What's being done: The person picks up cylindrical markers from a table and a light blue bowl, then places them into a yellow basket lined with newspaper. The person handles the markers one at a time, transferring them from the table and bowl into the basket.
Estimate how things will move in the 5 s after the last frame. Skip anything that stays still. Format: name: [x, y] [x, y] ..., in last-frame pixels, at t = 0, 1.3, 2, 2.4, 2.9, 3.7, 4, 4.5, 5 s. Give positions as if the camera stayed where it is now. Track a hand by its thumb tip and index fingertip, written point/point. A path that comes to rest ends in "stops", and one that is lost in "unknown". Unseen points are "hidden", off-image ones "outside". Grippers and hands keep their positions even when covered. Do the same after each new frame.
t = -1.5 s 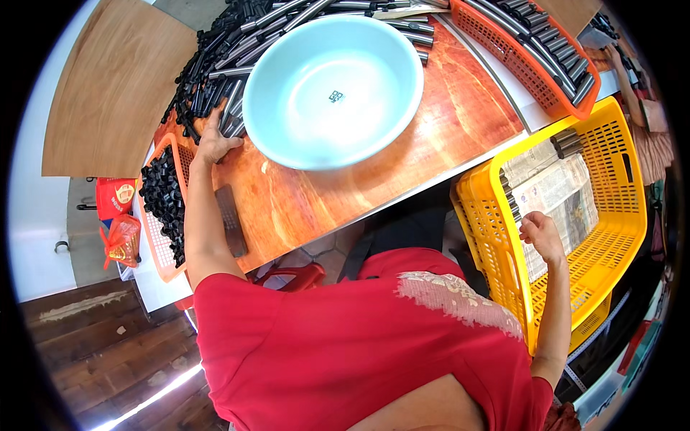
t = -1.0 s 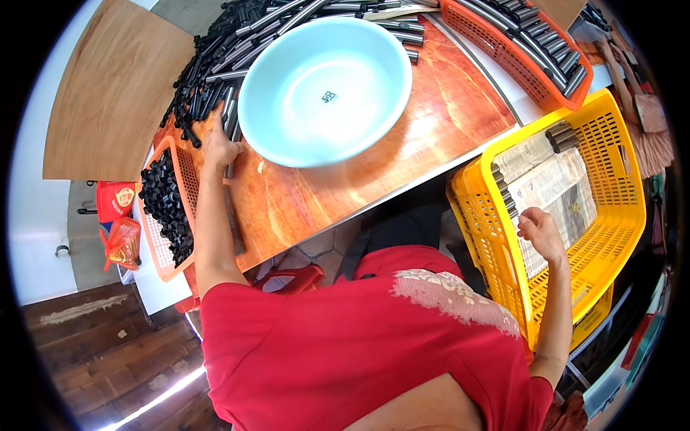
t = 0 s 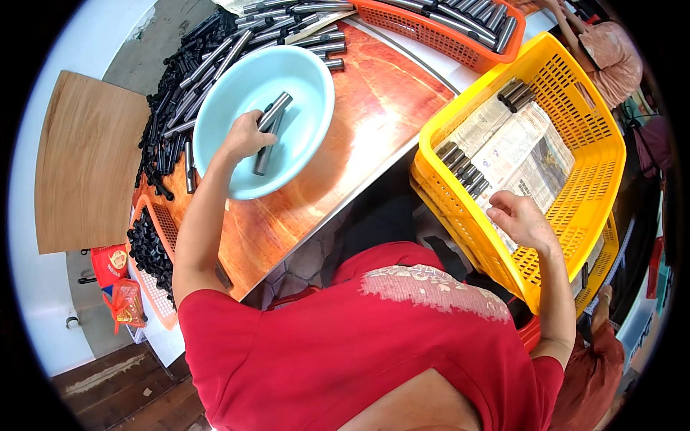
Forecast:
silver and black cylindrical marker: [273, 113] [522, 224] [534, 184] [484, 202] stops
silver and black cylindrical marker: [190, 167] [190, 167] [190, 167] [190, 167] [190, 167] [181, 170] [368, 149] [458, 226] [465, 231]
left hand: [270, 135]/[262, 125] [462, 240]/[452, 216] [411, 182]/[416, 138] [217, 132]/[209, 117] [180, 169]/[172, 172] [187, 174]/[187, 145] [365, 156]/[380, 130] [419, 206]/[429, 208] [445, 230]/[433, 225]
right hand: [492, 211]/[495, 204] [503, 196]/[498, 219] [528, 156]/[530, 174] [488, 186]/[490, 197] [488, 195]/[494, 194] [500, 143]/[506, 138] [420, 220]/[449, 183] [483, 250]/[516, 233] [506, 230]/[506, 243]

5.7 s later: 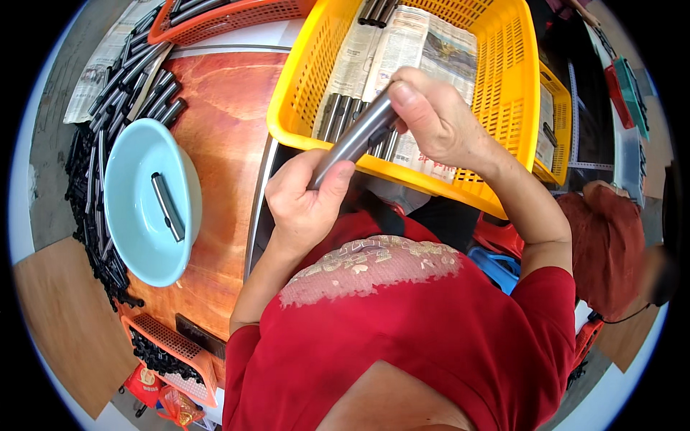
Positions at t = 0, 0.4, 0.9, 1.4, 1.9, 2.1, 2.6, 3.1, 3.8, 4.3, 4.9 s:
silver and black cylindrical marker: [167, 207] [167, 207] [167, 207] [164, 192] [233, 212] [289, 230] [336, 192] [370, 122] [415, 139] stops
silver and black cylindrical marker: [356, 138] [429, 122] [408, 136] [401, 136] stops
left hand: [344, 163]/[331, 152] [250, 212]/[246, 192] [147, 224]/[156, 200] [160, 212]/[152, 196] [231, 249]/[227, 216] [281, 247]/[292, 223] [340, 213]/[317, 199] [367, 160]/[338, 124] [113, 262]/[105, 257] [141, 250]/[133, 245] [108, 309]/[107, 313]
right hand: [398, 88]/[390, 109] [422, 84]/[441, 96] [406, 122]/[414, 127] [390, 97]/[402, 94] [288, 180]/[294, 148] [320, 197]/[343, 173] [369, 127]/[387, 156] [375, 82]/[374, 90] [419, 126]/[426, 129] [420, 106]/[431, 105] [408, 82]/[418, 83]

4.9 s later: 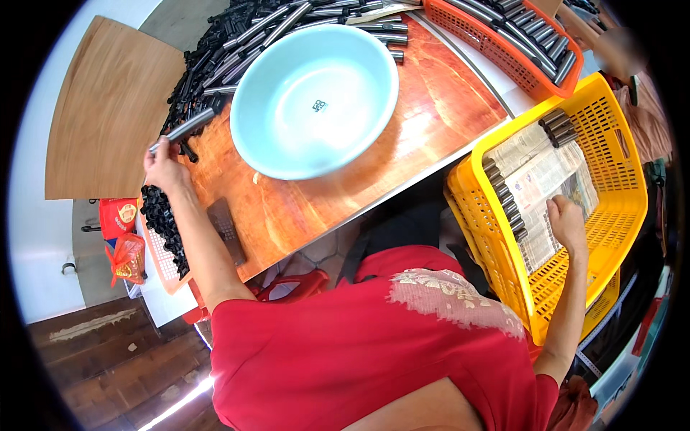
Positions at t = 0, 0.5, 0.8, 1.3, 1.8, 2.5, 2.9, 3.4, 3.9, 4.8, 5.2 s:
silver and black cylindrical marker: [185, 128] [455, 165] [495, 178] [548, 188] [571, 246] [507, 273] [581, 257] [568, 240] [518, 246] stops
left hand: [165, 137]/[160, 138] [385, 125]/[393, 76] [439, 123]/[444, 86] [493, 202]/[502, 176] [471, 226]/[492, 222] [488, 269]/[485, 255] [503, 258]/[502, 237] [466, 232]/[475, 207] [358, 164]/[368, 138] [227, 93]/[218, 99] [227, 90]/[226, 97]
right hand: [552, 202]/[554, 207] [482, 237]/[463, 224] [475, 273]/[467, 239] [475, 239]/[485, 225] [547, 215]/[555, 213] [554, 240]/[550, 235] [565, 215]/[548, 229] [561, 209]/[563, 217] [520, 238]/[519, 239] [535, 235]/[542, 235] [548, 224]/[550, 228]

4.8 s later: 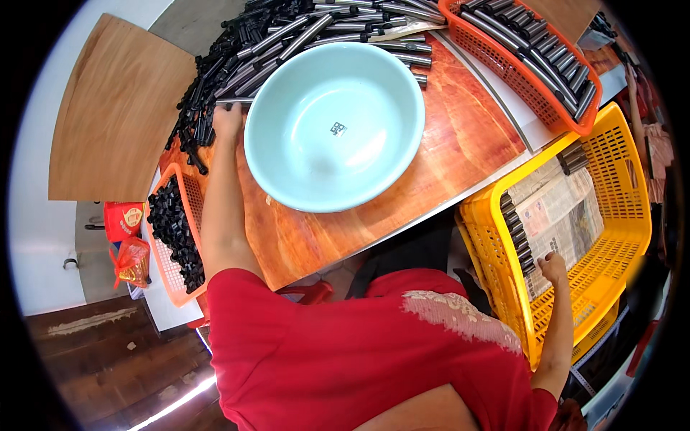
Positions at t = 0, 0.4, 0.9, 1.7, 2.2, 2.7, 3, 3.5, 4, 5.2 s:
silver and black cylindrical marker: [234, 101] [232, 107] [239, 110] [505, 292] [520, 276] [586, 252] [535, 280] [513, 287] [512, 287] [546, 302]
silver and black cylindrical marker: hidden hidden hidden [238, 151] [238, 151] hidden hidden hidden hidden [446, 183]
left hand: [244, 102]/[233, 106] [243, 98]/[241, 104] [209, 126]/[231, 101] [480, 295]/[491, 285] [498, 294]/[506, 268] [455, 231]/[475, 195] [258, 133]/[254, 111] [199, 133]/[199, 134] [226, 117]/[226, 124] [422, 170]/[469, 160]
right hand: [541, 262]/[547, 263] [554, 254]/[556, 258] [573, 237]/[575, 236] [541, 290]/[543, 294] [569, 261]/[544, 274] [606, 239]/[604, 239] [550, 265]/[549, 268] [527, 274]/[528, 278] [528, 276]/[532, 280] [553, 252]/[553, 253]

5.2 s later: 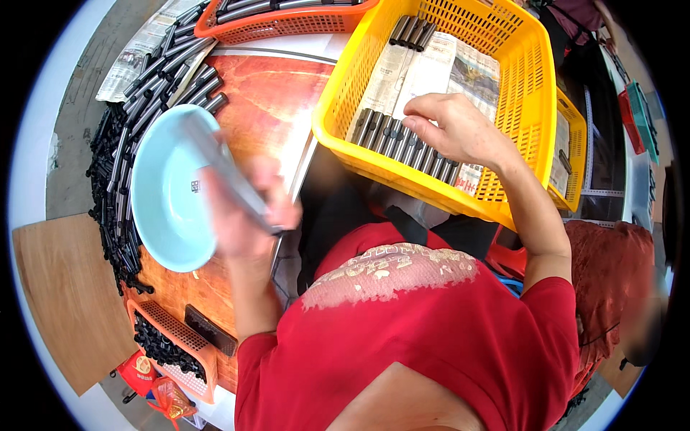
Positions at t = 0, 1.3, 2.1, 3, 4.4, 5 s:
silver and black cylindrical marker: [229, 172] [392, 188] [425, 113] [480, 168] [463, 170] [463, 170]
silver and black cylindrical marker: hidden hidden hidden hidden [130, 224] [323, 178]
left hand: [190, 187]/[219, 143] [385, 204]/[374, 197] [382, 174]/[372, 147] [139, 233]/[131, 226] [124, 224]/[122, 211] [273, 171]/[286, 158]
right hand: [411, 121]/[419, 121] [431, 146]/[440, 175] [454, 82]/[447, 86] [474, 163]/[474, 163] [392, 94]/[388, 82] [373, 200]/[404, 175]

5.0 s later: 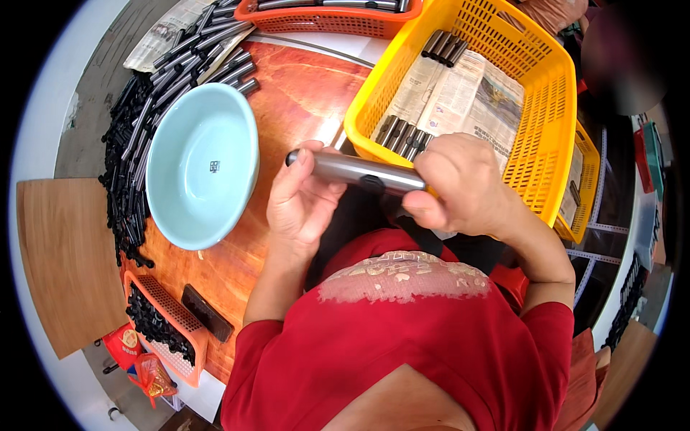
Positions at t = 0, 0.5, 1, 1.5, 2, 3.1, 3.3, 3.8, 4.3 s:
silver and black cylindrical marker: [356, 172] [423, 224] [415, 207] [485, 130] [487, 180] [486, 191] stops
left hand: [306, 159]/[320, 149] [386, 222]/[390, 224] [392, 222]/[381, 212] [412, 188]/[410, 159] [333, 196]/[335, 180] [128, 183]/[124, 180] [144, 188]/[135, 181] [147, 189]/[139, 180] [119, 204]/[114, 194]
right hand: [402, 200]/[433, 180] [447, 224]/[472, 211] [448, 180]/[446, 201] [484, 104]/[481, 100] [491, 158]/[492, 162] [498, 177]/[499, 173] [494, 159]/[500, 159] [486, 141]/[492, 142] [465, 123]/[468, 120]

